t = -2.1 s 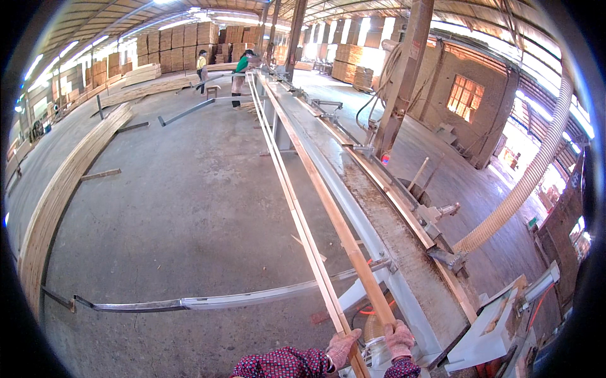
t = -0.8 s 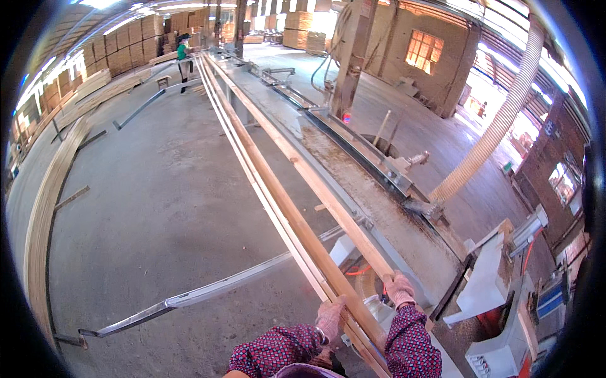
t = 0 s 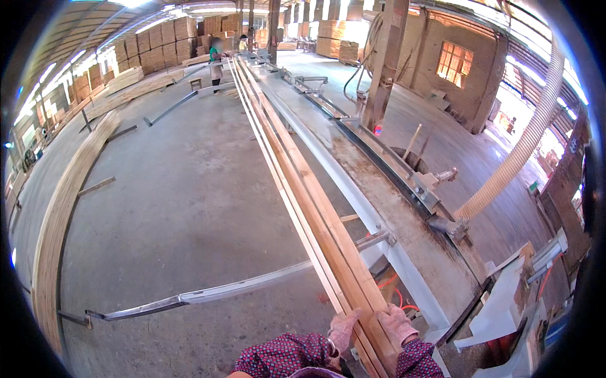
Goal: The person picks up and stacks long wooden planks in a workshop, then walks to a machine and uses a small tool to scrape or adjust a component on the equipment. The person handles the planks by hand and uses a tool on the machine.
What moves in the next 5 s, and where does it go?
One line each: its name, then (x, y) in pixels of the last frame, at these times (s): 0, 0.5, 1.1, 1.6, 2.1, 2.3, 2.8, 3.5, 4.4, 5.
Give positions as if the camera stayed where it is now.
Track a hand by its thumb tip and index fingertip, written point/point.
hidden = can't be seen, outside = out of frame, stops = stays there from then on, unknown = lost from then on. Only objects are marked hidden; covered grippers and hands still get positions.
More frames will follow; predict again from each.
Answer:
bundle of long wooden planks: (308, 208) (306, 204) (307, 202) (308, 202) (306, 201) (306, 201) (307, 202) (306, 200) (316, 222) (304, 208)

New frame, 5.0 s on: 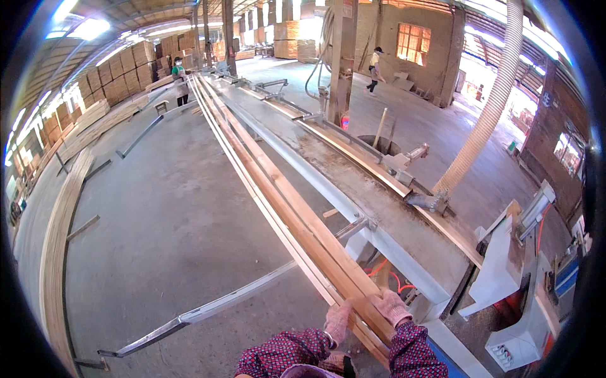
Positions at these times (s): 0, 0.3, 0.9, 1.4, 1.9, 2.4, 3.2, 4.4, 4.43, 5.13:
bundle of long wooden planks: (279, 210) (281, 206) (284, 204) (282, 206) (288, 212) (296, 226) (281, 205) (295, 247) (300, 251) (309, 309)
left hand: (352, 297)/(351, 303) (354, 298)/(349, 303) (355, 296)/(351, 301) (354, 296)/(350, 301) (354, 297)/(354, 302) (343, 310)/(336, 316) (349, 327)/(360, 312) (360, 342)/(351, 321) (363, 347)/(358, 329) (359, 356)/(348, 351)
right hand: (370, 297)/(378, 293) (370, 296)/(378, 292) (373, 296)/(380, 291) (372, 296)/(380, 292) (372, 296)/(383, 290) (373, 318)/(373, 305) (379, 310)/(391, 291) (370, 329)/(367, 321) (368, 330)/(364, 322) (347, 329)/(335, 333)

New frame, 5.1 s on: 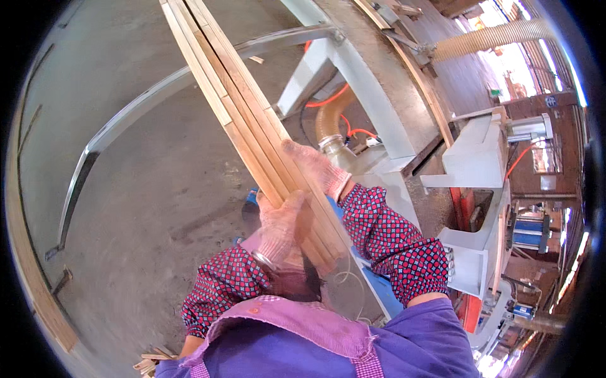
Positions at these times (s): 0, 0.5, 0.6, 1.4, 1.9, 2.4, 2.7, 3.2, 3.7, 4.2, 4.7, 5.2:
bundle of long wooden planks: (241, 109) (127, 104) (112, 119) (45, 181) (40, 224) (35, 258) (36, 273) (34, 279) (41, 282) (50, 283) stops
left hand: (299, 190)/(285, 181) (185, 256)/(181, 247) (171, 273)/(167, 261) (87, 354)/(90, 338) (76, 344)/(81, 338) (83, 359)/(85, 354) (76, 359)/(76, 354) (70, 353)/(68, 348) (70, 346)/(69, 340) (72, 341)/(71, 335) (76, 341)/(75, 335) (70, 332)/(71, 334)
right hand: (288, 141)/(271, 150) (171, 226)/(174, 218) (156, 239)/(156, 236) (76, 316)/(83, 314) (59, 322)/(66, 318) unknown

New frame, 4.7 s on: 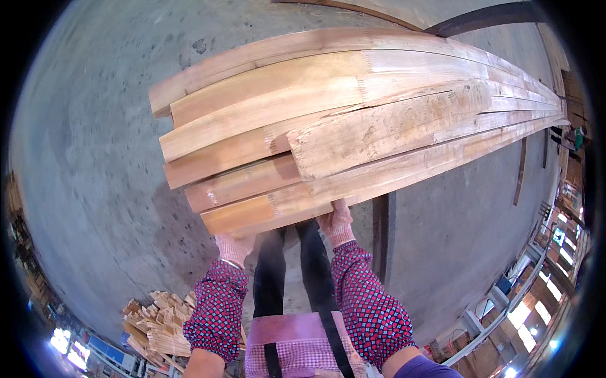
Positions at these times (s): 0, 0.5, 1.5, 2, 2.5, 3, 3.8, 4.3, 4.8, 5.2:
bundle of long wooden planks: (379, 180) (378, 183) (415, 154) (476, 130) (476, 130) hidden hidden hidden hidden hidden
left hand: (212, 216)/(229, 203) (251, 225)/(237, 207) (220, 199)/(238, 187) (296, 214)/(287, 211) (410, 297)/(402, 291) (365, 348)/(356, 341) (341, 377)/(339, 376) outside outside outside
right hand: (335, 190)/(326, 184) (356, 214)/(329, 209) (368, 177)/(348, 162) (356, 208)/(332, 204) (330, 319)/(320, 310) (289, 355)/(280, 341) (280, 357)/(278, 352) outside outside outside

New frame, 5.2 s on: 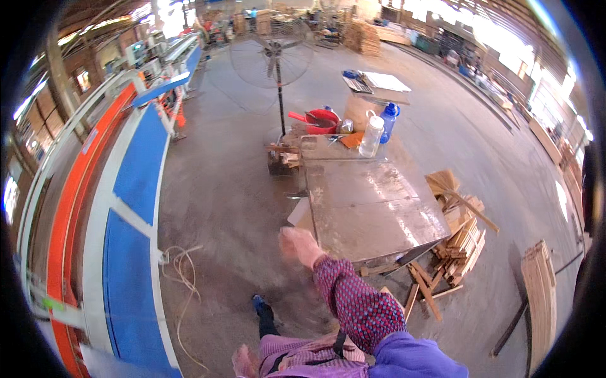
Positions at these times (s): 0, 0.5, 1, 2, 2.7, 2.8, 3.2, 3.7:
long thin metal strip tool: hidden (301, 162) (267, 99) (229, 34) (225, 37) (226, 41) (214, 45) (181, 53)
left hand: (240, 345)/(245, 348) (183, 225)/(187, 230) (190, 223)/(191, 227) (212, 71)/(214, 74) (196, 65)/(195, 67) (200, 65)/(199, 67) (201, 66)/(199, 69) (195, 68)/(195, 69)
right hand: (287, 230)/(286, 238) (305, 171)/(299, 175) (332, 176)/(342, 179) (220, 47)/(218, 50) (220, 46)/(218, 50) (221, 48)/(219, 51) (212, 51)/(211, 53) (188, 54)/(187, 55)

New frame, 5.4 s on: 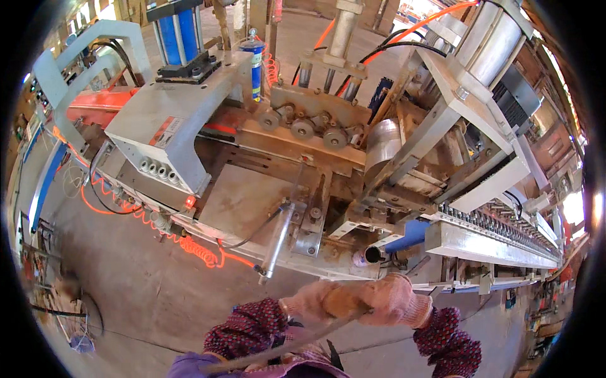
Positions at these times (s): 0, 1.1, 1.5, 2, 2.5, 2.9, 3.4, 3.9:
long thin metal strip tool: (308, 338) (159, 274) (160, 269) (155, 223) (205, 215) (214, 214) (292, 316) (288, 335)
small brown plastic bottle: (341, 301) (209, 278) (204, 273) (213, 281) (203, 287) (210, 272) (207, 253) (226, 281)
small bottle cap: hidden hidden hidden (197, 230) (246, 216) (236, 217) stops
left hand: (337, 314)/(344, 293) (216, 297)/(224, 268) (210, 297)/(218, 262) (213, 302)/(217, 270) (207, 305)/(206, 278) (213, 290)/(209, 261) (211, 270)/(214, 241) (222, 293)/(225, 267)
right hand: (358, 319)/(347, 295) (193, 285)/(198, 260) (188, 281)/(194, 258) (200, 244)/(198, 224) (248, 226)/(247, 212) (254, 241)/(256, 228) (334, 357)/(337, 333) (343, 346)/(351, 338)

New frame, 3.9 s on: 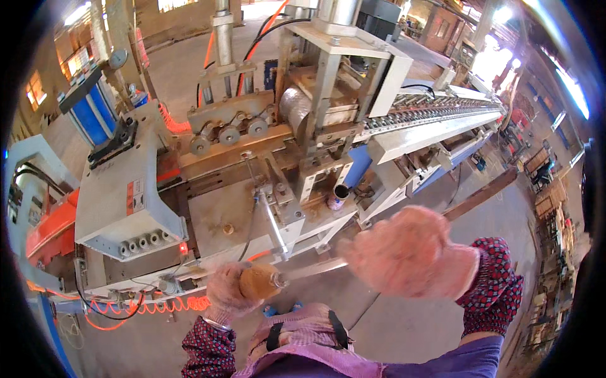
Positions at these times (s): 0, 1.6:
long thin metal strip tool: (336, 264) (305, 52)
small brown plastic bottle: (259, 282) (289, 129)
left hand: (263, 293)/(250, 268) (292, 143)/(282, 126)
right hand: (375, 238)/(375, 230) (314, 48)/(318, 48)

